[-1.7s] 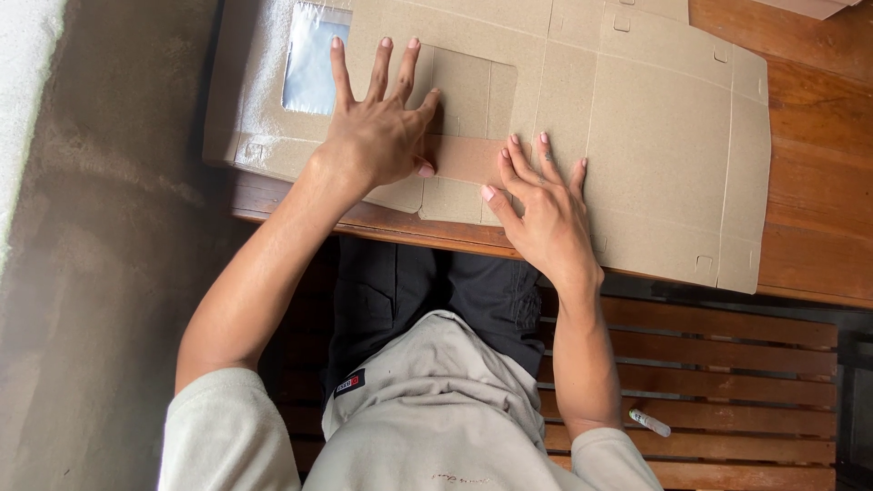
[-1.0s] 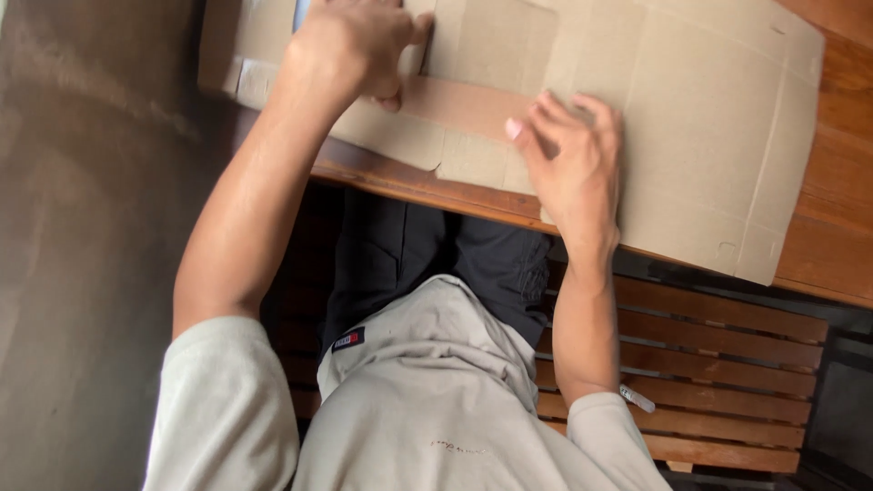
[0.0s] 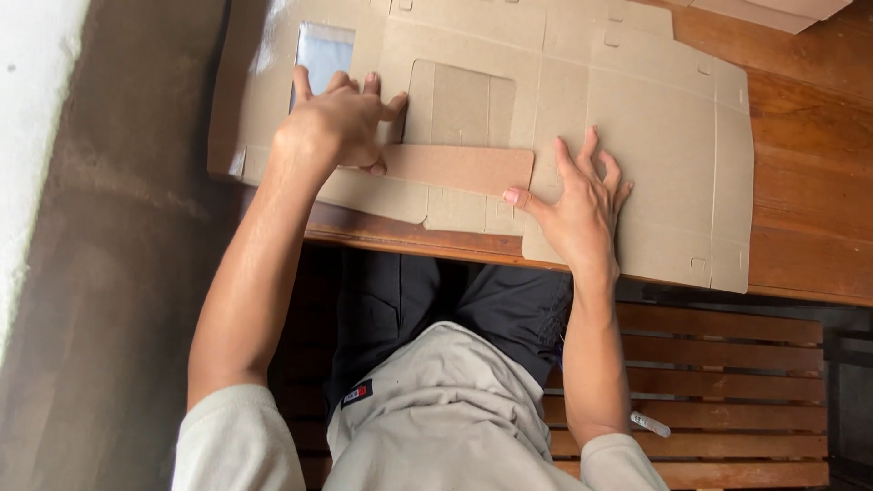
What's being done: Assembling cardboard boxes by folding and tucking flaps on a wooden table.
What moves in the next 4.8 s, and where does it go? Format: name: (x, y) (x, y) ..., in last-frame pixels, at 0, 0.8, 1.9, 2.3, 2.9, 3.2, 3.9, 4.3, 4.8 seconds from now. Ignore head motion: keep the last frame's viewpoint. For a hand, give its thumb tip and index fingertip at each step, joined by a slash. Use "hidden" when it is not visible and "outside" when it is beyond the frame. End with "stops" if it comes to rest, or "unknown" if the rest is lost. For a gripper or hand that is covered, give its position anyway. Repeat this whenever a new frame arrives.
flat cardboard box blank with window: (576, 150) (585, 137) (577, 128) (584, 127) (585, 132) (579, 132) (556, 128) stops
left hand: (375, 171)/(406, 98) (366, 169)/(369, 125) (357, 158)/(349, 146) (337, 156)/(329, 118) (443, 184)/(440, 159) (443, 186)/(439, 156) (418, 164)/(411, 138) (465, 174)/(439, 111) (529, 164)/(492, 81)
right hand: (506, 194)/(556, 142) (431, 205)/(449, 153) (440, 205)/(449, 156) (447, 207)/(451, 156) (474, 265)/(488, 171) (542, 275)/(534, 220) (558, 196)/(553, 182) (537, 181)/(581, 132) (534, 181)/(531, 168)

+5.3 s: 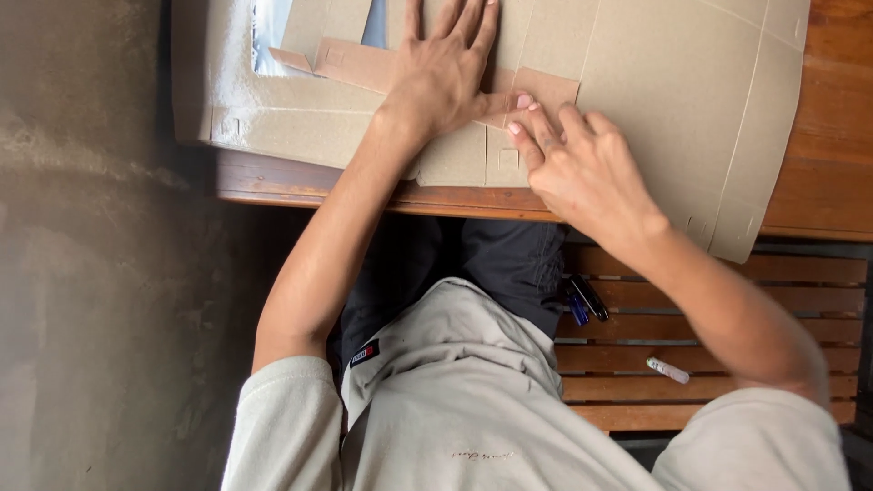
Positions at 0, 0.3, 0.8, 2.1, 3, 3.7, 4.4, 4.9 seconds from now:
flat cardboard box blank with window: (573, 48) (576, 50) (580, 44) (478, 46) (486, 69) stops
left hand: (527, 96)/outside (532, 100)/outside (538, 102)/(500, 24) (426, 97)/(387, 104) (467, 216)/(464, 131) (463, 116)/(455, 50) (507, 143)/(445, 66) (506, 144)/(439, 68)
right hand: (550, 145)/(519, 117) (578, 160)/(539, 138) (565, 214)/(565, 138) (553, 154)/(600, 126) (547, 142)/(631, 54) (528, 148)/(566, 86) (510, 139)/(585, 71) (584, 145)/(674, 63)

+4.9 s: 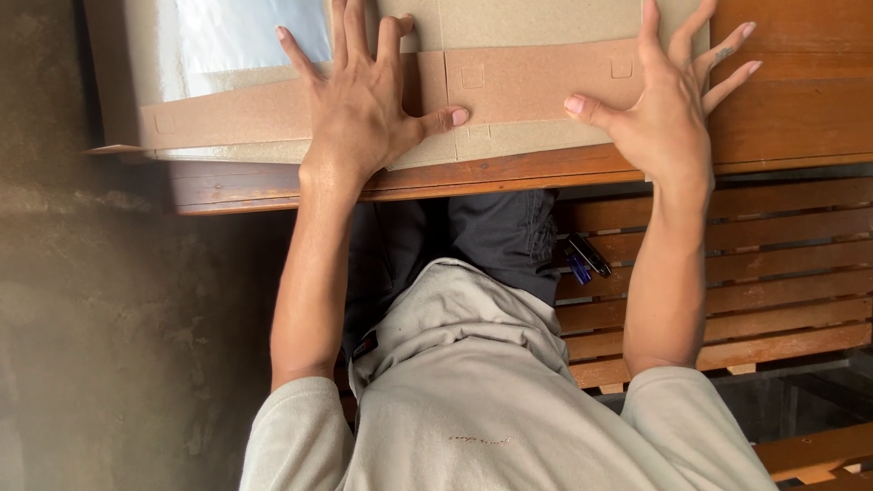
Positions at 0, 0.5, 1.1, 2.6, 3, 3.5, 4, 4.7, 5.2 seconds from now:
flat cardboard box blank with window: (439, 30) (442, 33) (428, 16) (414, 28) (419, 27) (413, 30) (418, 22) (387, 40) (389, 50)
left hand: (476, 113)/(393, 38) (476, 112)/(395, 38) (290, 176)/(270, 143) (90, 143)/(65, 130) (109, 142)/(90, 118) (89, 151)/(73, 127) (134, 110)/(68, 110) (228, 112)/(192, 90) (326, 192)/(298, 91)
right hand: (562, 101)/outside (624, 95)/(719, 5) (509, 119)/(535, 46) (507, 134)/(537, 54) (507, 133)/(537, 55) (508, 132)/(538, 55) (508, 124)/(539, 48) (455, 143)/(487, 62) (455, 167)/(489, 60)

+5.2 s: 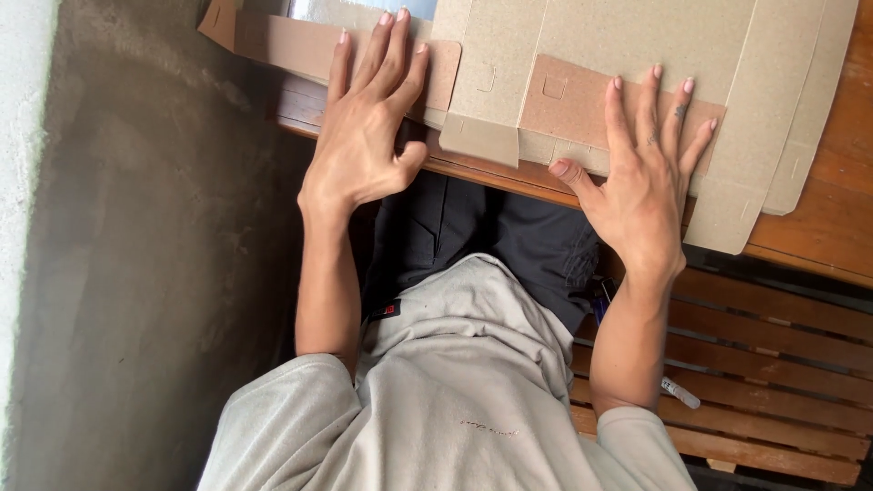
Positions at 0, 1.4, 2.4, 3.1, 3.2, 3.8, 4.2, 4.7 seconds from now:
flat cardboard box blank with window: (532, 34) (537, 52) (530, 44) (538, 32) (536, 28) (536, 30) (529, 14) (541, 21)
left hand: (419, 147)/(429, 44) (486, 99)/(420, 16) (458, 102)/(422, 22) (458, 103)/(413, 21) (462, 102)/(413, 20) (453, 111)/(412, 34) (448, 104)/(409, 38) (435, 112)/(458, 39)
right hand: (548, 165)/(615, 77) (501, 183)/(513, 121) (564, 145)/(572, 133) (662, 165)/(660, 181) (674, 168)/(672, 198) (708, 184)/(708, 173) (701, 181)/(681, 207) (560, 144)/(608, 107)

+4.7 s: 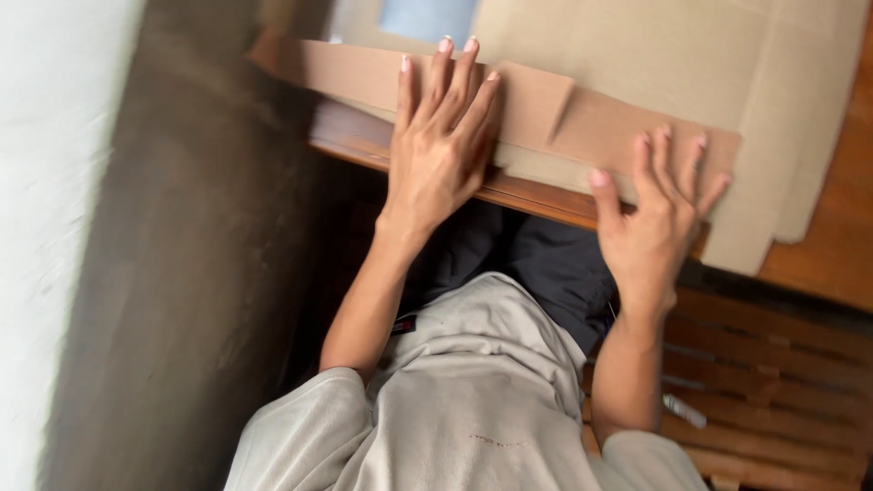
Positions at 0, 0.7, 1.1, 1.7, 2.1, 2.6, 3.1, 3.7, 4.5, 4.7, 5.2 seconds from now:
flat cardboard box blank with window: (580, 57) (576, 55) (574, 45) (576, 23) (583, 20) (580, 29) (577, 22) (574, 38) (581, 42) (590, 26) (580, 32)
left hand: (472, 137)/(500, 71) (597, 132)/(556, 52) (583, 134)/(574, 66) (590, 136)/(580, 72) (590, 134)/(580, 73) (591, 131)/(582, 69) (587, 136)/(579, 68) (589, 138)/(581, 70) (593, 134)/(586, 63) (592, 136)/(583, 66) (592, 141)/(584, 68)
right hand: (594, 171)/(637, 137) (676, 246)/(744, 204) (794, 189)/(823, 187) (725, 191)/(764, 171) (744, 199)/(796, 148) (771, 208)/(825, 137) (782, 208)/(838, 162) (755, 216)/(744, 200) (743, 215)/(735, 198) (756, 224)/(749, 203) (728, 214)/(742, 201)

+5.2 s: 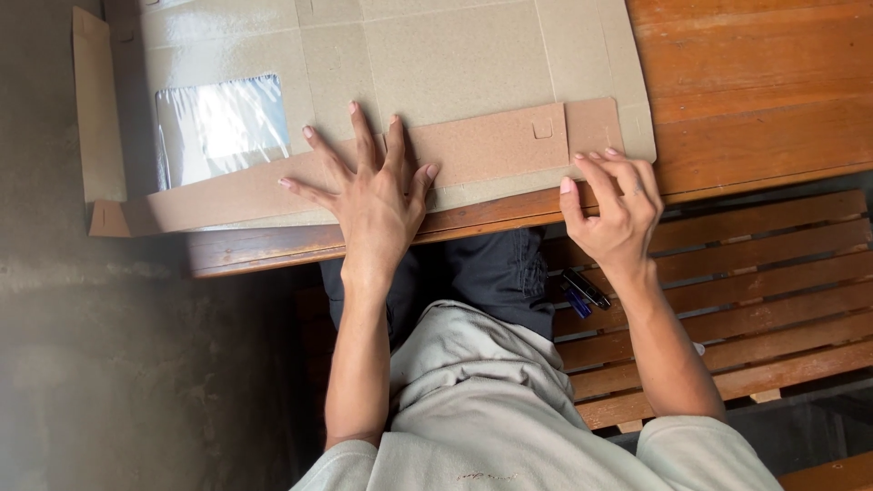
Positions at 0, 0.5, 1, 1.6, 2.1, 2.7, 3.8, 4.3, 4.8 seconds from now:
flat cardboard box blank with window: (371, 93) (374, 112) (373, 108) (377, 104) (380, 102) (379, 105) (372, 99) stops
left hand: (434, 167)/(396, 115) (430, 164)/(395, 112) (419, 182)/(391, 130) (395, 254)/(399, 232) (395, 198)/(386, 159) (432, 181)/(414, 150) (537, 83)/outside (533, 76)/(547, 13) (538, 79)/(544, 14)
right hand: (572, 176)/(578, 160) (548, 190)/(570, 170) (579, 185)/(596, 157) (620, 163)/(653, 134) (596, 143)/(631, 120) (613, 198)/(614, 184) outside outside outside

